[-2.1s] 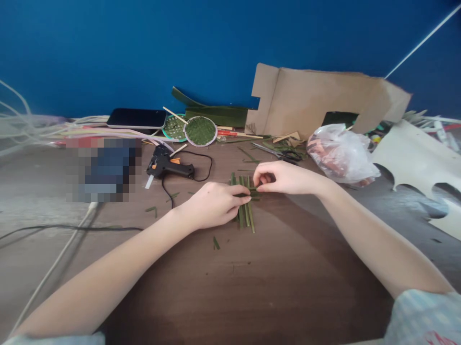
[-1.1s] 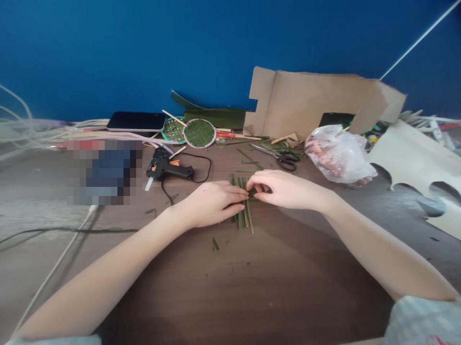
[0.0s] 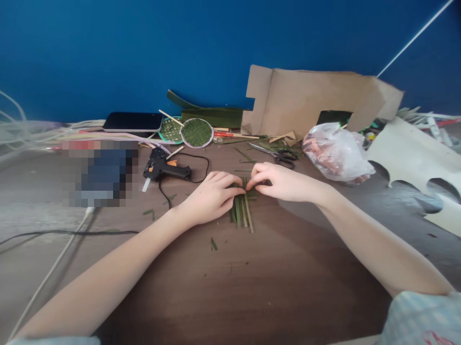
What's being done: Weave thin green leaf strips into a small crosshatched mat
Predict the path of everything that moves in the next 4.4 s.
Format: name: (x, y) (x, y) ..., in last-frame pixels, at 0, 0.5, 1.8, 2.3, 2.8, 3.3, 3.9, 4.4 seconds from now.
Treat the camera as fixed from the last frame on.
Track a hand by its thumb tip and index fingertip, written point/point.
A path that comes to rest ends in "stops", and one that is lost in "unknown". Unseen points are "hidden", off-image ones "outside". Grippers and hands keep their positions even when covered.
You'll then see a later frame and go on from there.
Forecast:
left hand: (233, 195)/(244, 194) (235, 197)/(245, 193) (235, 196)/(242, 192) (235, 196)/(243, 194) (232, 196)/(243, 193) (235, 195)/(245, 193) (248, 189)/(242, 191) (246, 187)/(240, 191)
right hand: (258, 187)/(247, 193) (259, 186)/(248, 193) (264, 189)/(248, 194) (265, 188)/(248, 194) (251, 234)/(256, 213) (259, 199)/(264, 201) (261, 179)/(262, 185) (265, 191)/(259, 193)

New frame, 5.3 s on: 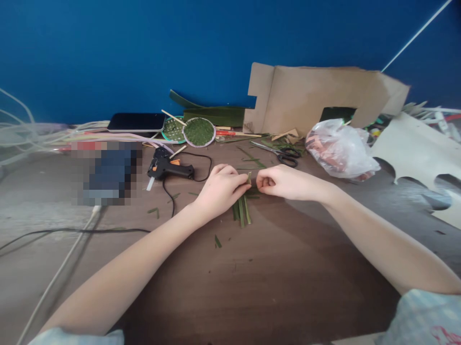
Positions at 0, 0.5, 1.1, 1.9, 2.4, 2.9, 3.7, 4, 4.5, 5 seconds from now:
left hand: (248, 185)/(243, 188) (248, 186)/(242, 190) (248, 186)/(243, 189) (251, 187)/(246, 187) (243, 187)/(244, 189) (242, 187)/(247, 188) (232, 189)/(245, 186) (234, 188)/(246, 183) (237, 192)/(247, 191) (242, 195)/(248, 194)
right hand: (266, 189)/(263, 192) (260, 189)/(259, 192) (256, 192)/(256, 187) (248, 182)/(253, 184) (250, 182)/(254, 185) (259, 202)/(261, 204) (257, 208)/(260, 214) (258, 207)/(261, 213) (258, 207)/(261, 213) (256, 191)/(260, 192)

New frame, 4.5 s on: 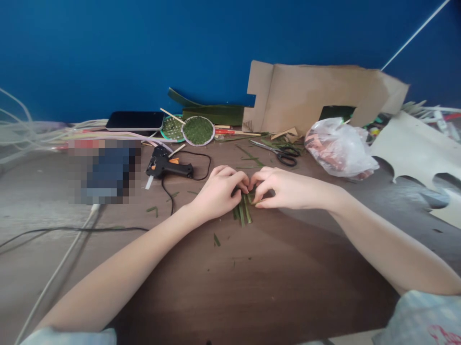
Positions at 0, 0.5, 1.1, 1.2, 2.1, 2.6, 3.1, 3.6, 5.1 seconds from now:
left hand: (236, 191)/(246, 190) (241, 194)/(247, 193) (250, 190)/(246, 189) (249, 190)/(246, 190) (248, 189)/(244, 190) (248, 190)/(246, 190) (246, 192)/(246, 190) (249, 197)/(247, 191) (243, 195)/(247, 192)
right hand: (257, 205)/(259, 211) (255, 190)/(258, 190) (268, 192)/(264, 195) (269, 192)/(262, 194) (260, 198)/(261, 200) (257, 198)/(256, 200) (256, 197)/(255, 200) (255, 196)/(255, 199) (260, 209)/(257, 210)

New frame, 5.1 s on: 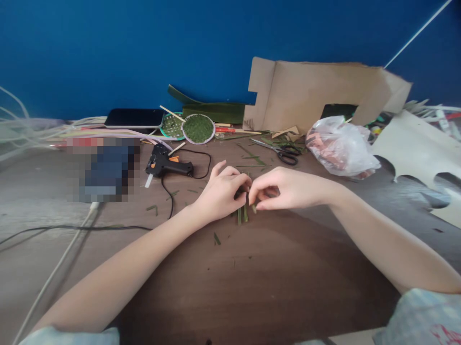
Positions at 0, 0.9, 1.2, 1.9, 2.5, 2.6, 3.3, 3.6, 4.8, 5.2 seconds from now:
left hand: (243, 194)/(248, 190) (241, 196)/(249, 188) (237, 190)/(236, 183) (241, 194)/(248, 189) (236, 199)/(251, 194) (236, 199)/(251, 194) (238, 199)/(252, 194) (238, 199)/(252, 194) (223, 183)/(240, 184) (223, 187)/(229, 192)
right hand: (260, 208)/(257, 208) (257, 195)/(264, 193) (254, 195)/(254, 180) (251, 203)/(243, 177) (252, 203)/(242, 177) (251, 203)/(243, 177) (250, 204)/(243, 177) (250, 205)/(242, 179) (266, 161)/(266, 162) (265, 161)/(265, 164)

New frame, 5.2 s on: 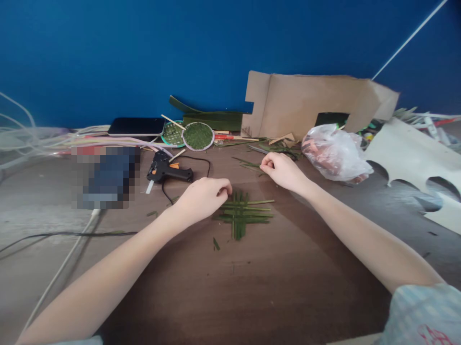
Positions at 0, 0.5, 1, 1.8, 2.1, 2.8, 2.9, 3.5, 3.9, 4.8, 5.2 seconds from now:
woven green leaf mat: (240, 213) (239, 217) (239, 217) (239, 217) (239, 217) (239, 217) (239, 217) (242, 216) (243, 204) (240, 205) (240, 205)
thin green leaf strip: (250, 166) (252, 162) (253, 158) (235, 167) (235, 169) (237, 181) (236, 180) (257, 170) (255, 168) hidden hidden
left hand: (222, 192)/(229, 198) (218, 189)/(223, 195) (214, 184)/(221, 189) (219, 172)/(219, 159) (217, 174)/(219, 175) (225, 185)/(223, 185) (225, 190)/(221, 186) (233, 223)/(237, 222) (237, 210)/(243, 206) (234, 209)/(226, 195) (233, 203)/(230, 196)
right hand: (263, 167)/(263, 170) (263, 165)/(262, 163) (265, 160)/(266, 162) (253, 167)/(251, 165) (252, 169)/(250, 168) (248, 182)/(249, 185) (251, 182)/(252, 184) (258, 167)/(261, 168) (256, 168)/(258, 172) (241, 206)/(243, 200) (241, 205)/(242, 199)

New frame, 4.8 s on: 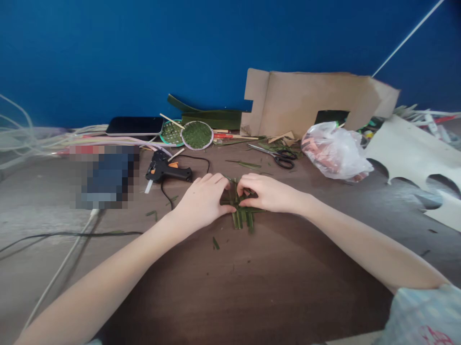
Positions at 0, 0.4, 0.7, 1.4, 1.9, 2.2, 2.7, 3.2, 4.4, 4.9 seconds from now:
left hand: (233, 208)/(226, 194) (232, 202)/(230, 195) (230, 201)/(229, 194) (227, 201)/(228, 195) (229, 202)/(228, 195) (232, 210)/(228, 197) (231, 213)/(229, 198) (233, 214)/(228, 199) (234, 206)/(229, 180) (236, 208)/(227, 176)

